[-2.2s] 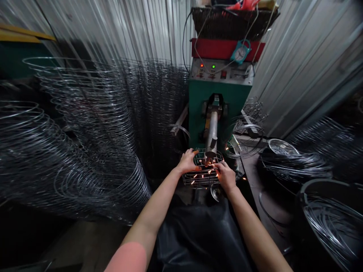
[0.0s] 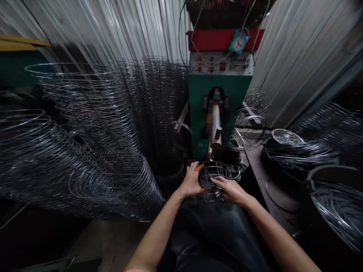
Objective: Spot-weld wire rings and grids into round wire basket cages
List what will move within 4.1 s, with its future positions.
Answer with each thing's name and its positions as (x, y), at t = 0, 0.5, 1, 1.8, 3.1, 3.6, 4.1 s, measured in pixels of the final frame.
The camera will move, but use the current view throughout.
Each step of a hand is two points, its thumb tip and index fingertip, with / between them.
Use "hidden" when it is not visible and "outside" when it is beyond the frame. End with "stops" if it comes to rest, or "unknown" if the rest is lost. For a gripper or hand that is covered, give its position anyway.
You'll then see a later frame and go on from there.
round wire basket cage: (212, 181) (214, 181) (212, 189) (212, 185) (210, 181) (212, 177) (213, 170)
small metal hand tool: (214, 181) (224, 184) (242, 239) (214, 190) (212, 185) (212, 175) (213, 167)
left hand: (206, 191)/(203, 165) (206, 192)/(203, 166) (201, 203)/(198, 175) (204, 198)/(204, 171) (204, 191)/(202, 165) (206, 182)/(205, 158) (207, 175)/(204, 153)
right hand: (222, 190)/(208, 179) (223, 185)/(217, 180) (248, 239)/(245, 242) (218, 192)/(216, 194) (219, 189)/(209, 185) (219, 178)/(211, 176) (217, 170)/(210, 168)

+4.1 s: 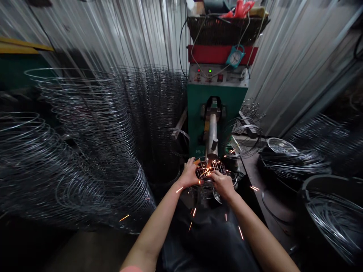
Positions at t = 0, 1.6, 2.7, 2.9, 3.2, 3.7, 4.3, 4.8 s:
round wire basket cage: (209, 178) (203, 184) (206, 191) (205, 189) (204, 188) (204, 186) (204, 176) (203, 173)
small metal hand tool: (209, 175) (241, 232) (209, 193) (209, 194) (208, 194) (209, 187) (221, 193) (229, 209)
left hand: (203, 184)/(201, 160) (194, 194)/(188, 174) (200, 201)/(202, 174) (200, 200)/(201, 173) (199, 197)/(200, 171) (202, 190)/(201, 166) (202, 180)/(199, 159) (201, 172)/(196, 156)
right hand: (213, 179)/(207, 176) (236, 237)/(232, 226) (212, 201)/(203, 190) (213, 200)/(203, 193) (212, 197)/(202, 192) (210, 187)/(204, 184) (218, 185)/(219, 181) (225, 201)/(225, 198)

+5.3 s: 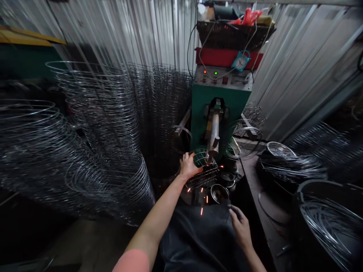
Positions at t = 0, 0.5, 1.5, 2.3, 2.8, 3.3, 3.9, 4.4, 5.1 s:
round wire basket cage: (201, 169) (200, 167) (204, 190) (204, 182) (201, 178) (201, 169) stops
small metal hand tool: (226, 215) (227, 225) (213, 194) (209, 182) (209, 175) (223, 201) (232, 216) (230, 226) (229, 231)
left hand: (202, 169)/(195, 154) (196, 178)/(180, 161) (203, 200)/(205, 174) (203, 185)/(204, 163) (203, 179)/(203, 159) (204, 173)/(202, 155) (205, 170)/(203, 154) (204, 170)/(203, 152) (190, 179)/(185, 162)

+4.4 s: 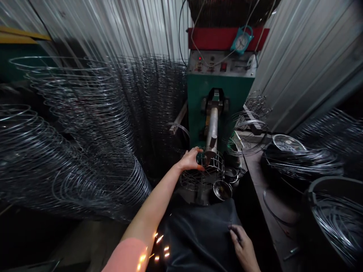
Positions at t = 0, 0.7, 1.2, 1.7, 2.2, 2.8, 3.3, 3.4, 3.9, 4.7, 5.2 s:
round wire basket cage: (202, 170) (202, 168) (198, 195) (205, 194) (206, 188) (203, 183) (204, 175) (204, 174) (202, 167) stops
small metal hand tool: (233, 229) (232, 234) (215, 221) (210, 199) (210, 194) (208, 184) (210, 174) (211, 174) (216, 166) (236, 217) (240, 221)
left hand: (203, 170)/(202, 150) (189, 180)/(183, 162) (189, 206)/(190, 177) (198, 204)/(200, 175) (199, 197)/(200, 172) (199, 190)/(203, 166) (199, 180)/(202, 161) (198, 179)/(201, 160) (198, 170)/(200, 153) (196, 176)/(188, 150) (192, 177)/(177, 157)
right hand: (231, 231)/(228, 228) (229, 237)/(227, 232) (210, 225)/(204, 226) (208, 203)/(202, 195) (210, 196)/(204, 194) (212, 186)/(205, 183) (211, 177)/(205, 173) (212, 176)/(207, 171) (215, 166)/(214, 163) (234, 206)/(235, 203) (240, 214)/(240, 212)

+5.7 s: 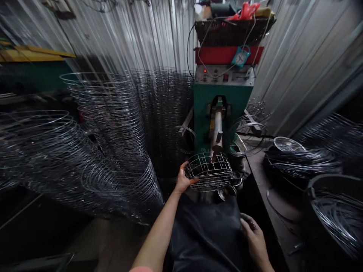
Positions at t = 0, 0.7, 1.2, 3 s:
round wire basket cage: (209, 172) (211, 183) (213, 186) (210, 167)
small metal hand tool: (244, 220) (228, 199) (218, 189) (233, 210)
left hand: (198, 178)/(187, 163) (201, 194)/(195, 171) (208, 195)/(206, 171) (207, 167)/(203, 152)
right hand: (241, 219)/(240, 215) (227, 208)/(222, 199) (217, 190)/(211, 189) (232, 209)/(228, 205)

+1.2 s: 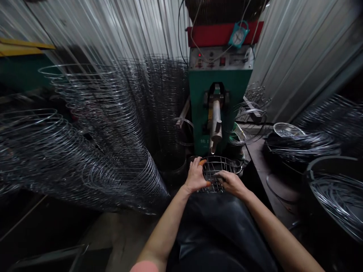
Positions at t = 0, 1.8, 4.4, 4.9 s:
round wire basket cage: (214, 175) (211, 157) stops
small metal hand tool: (219, 178) (234, 195) hidden hidden
left hand: (210, 183)/(206, 161) (208, 157)/(203, 143) unknown
right hand: (218, 179)/(212, 178) (234, 195)/(229, 192) unknown

